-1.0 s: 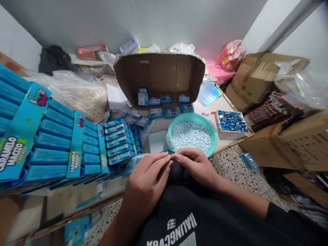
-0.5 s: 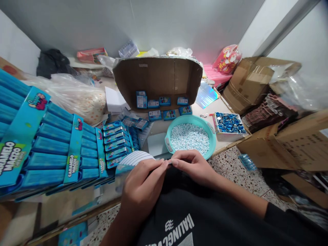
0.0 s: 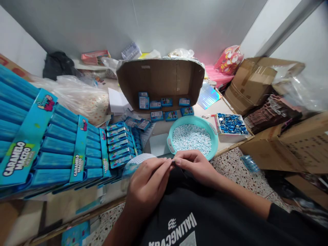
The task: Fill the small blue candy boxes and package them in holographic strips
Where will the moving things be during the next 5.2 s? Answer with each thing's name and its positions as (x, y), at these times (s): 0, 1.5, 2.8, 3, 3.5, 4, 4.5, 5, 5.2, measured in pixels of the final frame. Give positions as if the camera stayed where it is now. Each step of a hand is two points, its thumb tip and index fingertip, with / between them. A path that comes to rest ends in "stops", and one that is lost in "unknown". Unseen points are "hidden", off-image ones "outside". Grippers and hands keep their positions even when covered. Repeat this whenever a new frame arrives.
holographic sticker sheet: (137, 163) (179, 138) stops
small holographic sticker strip: hidden (132, 126) (121, 127) (121, 127) (119, 129) (119, 128) (120, 125) (115, 126) (115, 126)
left hand: (166, 169)/(171, 161) (125, 124)/(119, 127) (113, 122)/(111, 124) (111, 123)/(110, 124) (108, 127)/(109, 123) (115, 129)/(119, 127) (121, 130)/(115, 123) (124, 170)/(121, 171) (112, 173)/(124, 163)
right hand: (174, 161)/(176, 170) (190, 120)/(190, 119) (126, 124)/(126, 122) (125, 122)/(126, 121) (124, 125)/(127, 125) (142, 128)/(142, 127) (195, 147)/(191, 144) (179, 161)/(175, 159) (160, 156)/(159, 154)

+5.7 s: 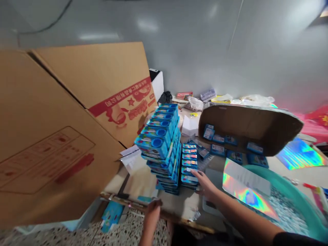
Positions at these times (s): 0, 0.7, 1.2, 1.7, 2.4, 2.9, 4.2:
clear plastic bag: (141, 183) (140, 174) (139, 175) (116, 186) outside outside outside
left hand: (160, 198)/(160, 204) (140, 182)/(142, 183) (145, 182)/(144, 179) (96, 198)/(106, 195) outside outside outside
right hand: (191, 169)/(193, 171) (201, 196)/(210, 189) (208, 204)/(214, 199) (146, 210)/(143, 207) outside outside/(162, 236) outside

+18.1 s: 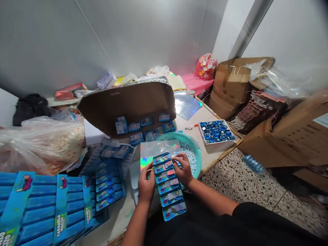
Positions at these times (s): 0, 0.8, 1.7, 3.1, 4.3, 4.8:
tray of blue candy boxes: (169, 187) (171, 177) (171, 195) (171, 196) (172, 182) (173, 176)
clear plastic bag: (161, 149) (164, 148) (164, 154) (165, 154) (165, 166) (167, 166)
left hand: (153, 168)/(153, 164) (159, 171)/(156, 169) (163, 189)/(161, 179) (158, 195)/(160, 188) (170, 220)/(159, 184) (171, 204)/(167, 190)
right hand: (174, 161)/(170, 159) (173, 159)/(172, 154) (180, 185)/(177, 171) (180, 185)/(174, 185) (186, 222)/(180, 183) (179, 203)/(177, 182)

